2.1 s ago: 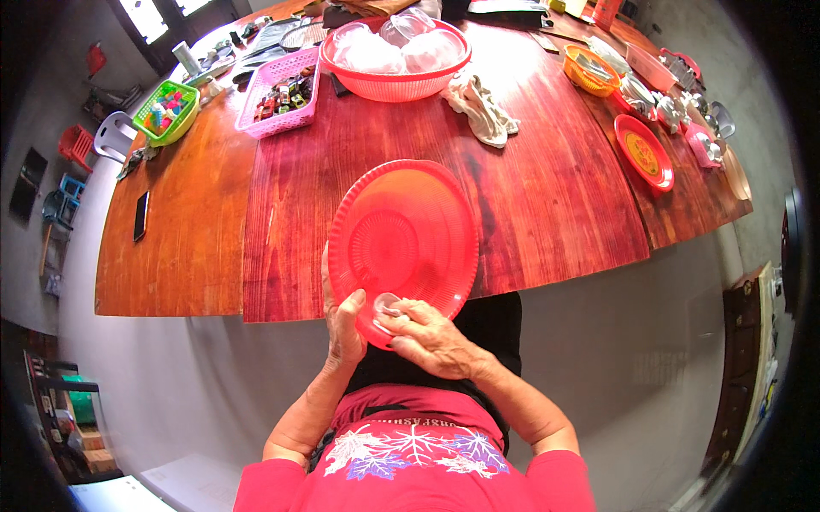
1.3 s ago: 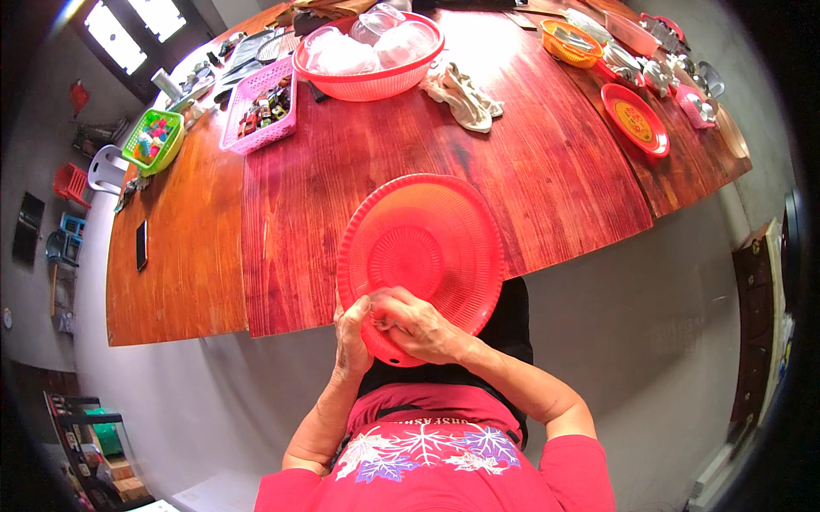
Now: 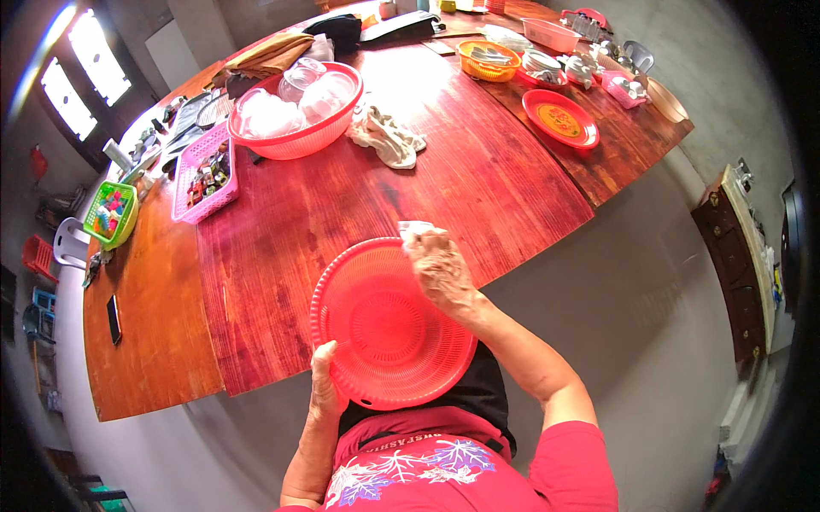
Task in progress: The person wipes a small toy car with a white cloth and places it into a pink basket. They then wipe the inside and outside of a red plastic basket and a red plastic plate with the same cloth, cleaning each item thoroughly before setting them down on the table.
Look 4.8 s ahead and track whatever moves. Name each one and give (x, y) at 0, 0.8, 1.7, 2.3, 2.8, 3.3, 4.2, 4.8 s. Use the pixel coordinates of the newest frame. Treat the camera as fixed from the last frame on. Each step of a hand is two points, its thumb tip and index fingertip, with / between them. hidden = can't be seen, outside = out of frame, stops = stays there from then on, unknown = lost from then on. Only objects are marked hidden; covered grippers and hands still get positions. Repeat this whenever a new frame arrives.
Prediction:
red plastic colander basket: (393, 323) (384, 306) (352, 281) (349, 275) (328, 278) (369, 224) (364, 277) (365, 251)
white wiping cloth: (415, 233) (405, 214) (413, 247) (327, 347) (429, 259) (466, 236) (352, 238) (307, 287)
left hand: (322, 346)/(340, 330) (335, 327)/(325, 294) (331, 341)/(280, 295) (318, 350)/(298, 321) (284, 342)/(301, 320) (287, 327)/(265, 316) (339, 306)/(348, 296) (333, 321)/(338, 315)
right hand: (419, 257)/(413, 234) (412, 237)/(406, 216) (421, 259)/(412, 240) (352, 380)/(335, 353) (413, 262)/(410, 248) (442, 254)/(462, 227) (372, 237)/(361, 222) (332, 322)/(315, 310)

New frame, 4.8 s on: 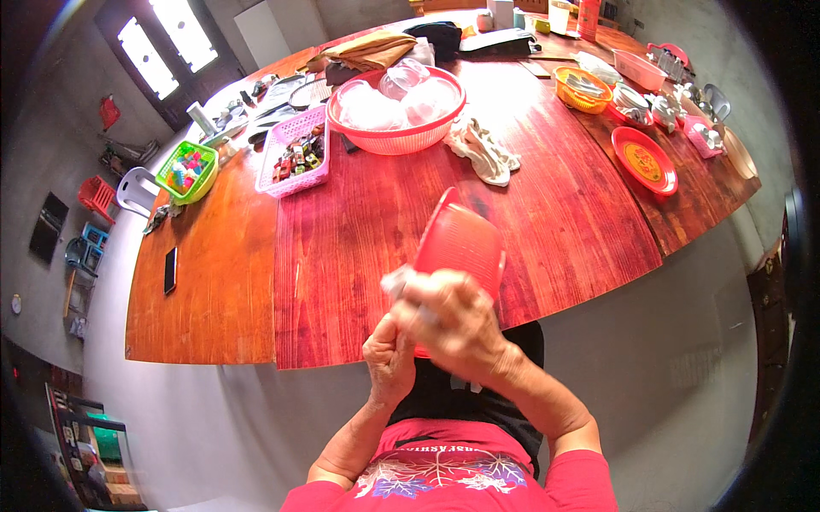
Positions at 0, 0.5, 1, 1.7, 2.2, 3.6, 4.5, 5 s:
red plastic colander basket: (459, 259) (440, 294) (448, 308) (421, 338) (386, 300) (376, 312) (393, 310) (384, 302)
white wiping cloth: (401, 283) (424, 238) (465, 247) (437, 269) (373, 331) (416, 283) (478, 286) (399, 334)
left hand: (415, 319)/(419, 315) (411, 340)/(415, 332) (399, 350)/(404, 347) (406, 372)/(397, 356) (357, 338)/(354, 323) (332, 329)/(317, 315) (333, 322)/(336, 307) (337, 323)/(339, 319)
right hand: (417, 321)/(405, 307) (440, 286)/(431, 251) (460, 242)/(445, 226) (434, 270)/(428, 255) (386, 350)/(366, 334) (422, 303)/(414, 278) (487, 292)/(480, 281) (412, 368)/(398, 347)

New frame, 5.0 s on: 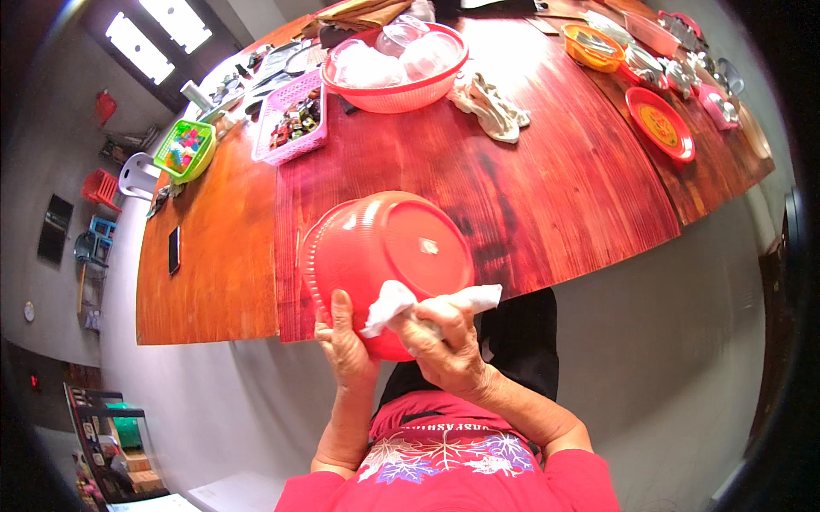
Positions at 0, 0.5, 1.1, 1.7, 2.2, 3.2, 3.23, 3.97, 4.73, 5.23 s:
red plastic colander basket: (386, 269) (416, 279) (449, 296) (444, 261) (417, 290) (386, 268) (387, 269) (404, 304) (415, 296) (453, 271)
white wiping cloth: (400, 305) (392, 212) (450, 190) (364, 312) (436, 183) (366, 330) (366, 330) (387, 207) (451, 203) (362, 340)
left hand: (336, 294)/(339, 288) (411, 332)/(405, 324) (426, 361)/(415, 353) (418, 348)/(401, 302) (411, 351)/(394, 320) (369, 329)/(350, 310) (372, 330)/(353, 312) (405, 366)/(382, 351) (407, 369)/(388, 349) (406, 358)/(391, 313)
right hand: (415, 341)/(398, 319) (434, 258)/(411, 242) (471, 213)/(458, 203) (394, 343)/(376, 329) (447, 207)/(443, 194) (387, 363)/(366, 334) (391, 357)/(370, 329) (416, 266)/(399, 240) (451, 212)/(438, 200) (396, 330)/(380, 313)

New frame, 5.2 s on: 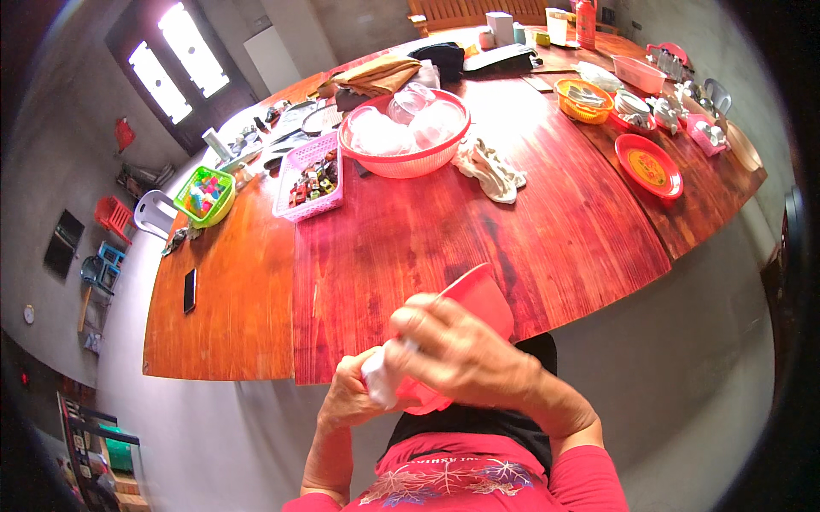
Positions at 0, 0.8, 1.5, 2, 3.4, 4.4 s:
red plastic colander basket: (459, 320) (415, 361) (408, 333) (419, 320) (401, 342) (428, 340)
white wiping cloth: (382, 374) (405, 298) (463, 282) (362, 327) (462, 288) (478, 266)
left hand: (417, 395)/(404, 356) (418, 406)/(402, 384) (402, 396)/(382, 374) (404, 400)/(379, 365) (370, 370)/(357, 346) (415, 409)/(396, 383)
right hand: (410, 366)/(398, 351) (416, 302)/(406, 288) (454, 276)/(444, 272) (381, 352)/(359, 320) (464, 322)/(458, 296) (471, 268)/(466, 264)

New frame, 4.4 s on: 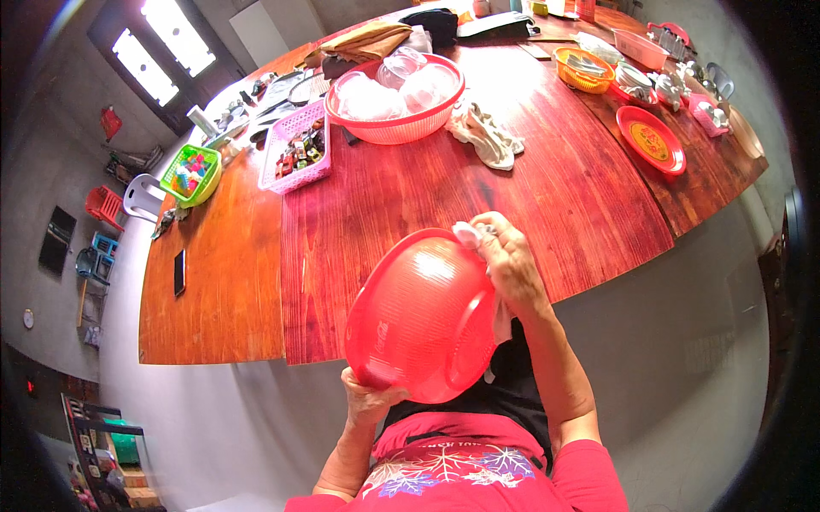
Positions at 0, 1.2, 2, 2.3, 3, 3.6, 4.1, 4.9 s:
red plastic colander basket: (420, 316) (388, 291) (382, 282) (398, 286) (440, 242) (550, 152) (511, 99) (517, 95)
white wiping cloth: (471, 237) (433, 269) (412, 307) (478, 270) (528, 264) (570, 246) (536, 165) (615, 181)
red plastic plate with orange centre: (651, 141) (651, 141) (651, 141) (651, 141) (651, 141) (651, 141) (651, 141) (638, 155)
left hand: (408, 391)/(388, 363) (371, 324)/(357, 307) (338, 305)/(355, 291) (365, 309)/(368, 304) (424, 247)/(424, 230) (499, 238)/(497, 229) (506, 193)/(502, 167) (519, 180)/(511, 160)
right hand: (465, 238)/(459, 234) (437, 324)/(435, 298) (405, 354)/(392, 342) (490, 288)/(484, 264) (487, 290)/(518, 256) (575, 196)/(575, 206) (544, 119)/(540, 139) (620, 182)/(622, 182)

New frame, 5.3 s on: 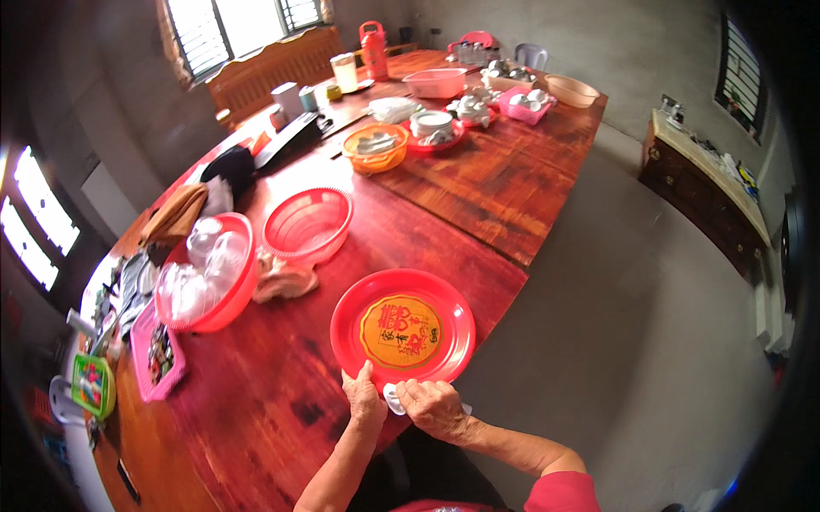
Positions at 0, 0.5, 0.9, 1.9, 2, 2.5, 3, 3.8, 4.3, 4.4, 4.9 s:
white wiping cloth: (395, 398) (329, 411) (338, 356) (311, 380) (317, 363) (403, 365) (367, 440) (361, 432) (354, 449) (362, 436) (344, 451)
red plastic plate with orange centre: (402, 332) (381, 399) (384, 403) (381, 398) (381, 399) (379, 399) (370, 403) (360, 402) (350, 399) (339, 401) (325, 415)
left hand: (367, 359)/(356, 348) (325, 425)/(327, 415) (337, 423)/(334, 413) (323, 423)/(332, 412) (324, 422)/(333, 414) (319, 423)/(333, 412) (314, 430)/(332, 412) (328, 431)/(314, 420) (322, 435)/(322, 424) (312, 439)/(307, 427) (293, 453)/(293, 442)
right hand: (405, 397)/(406, 390) (352, 442)/(334, 421) (349, 384)/(340, 359) (328, 405)/(308, 386) (331, 386)/(314, 366) (415, 392)/(406, 368) (376, 466)/(364, 451) (368, 455)/(354, 436) (377, 470)/(362, 452) (389, 455)/(374, 437) (377, 469)/(353, 454)

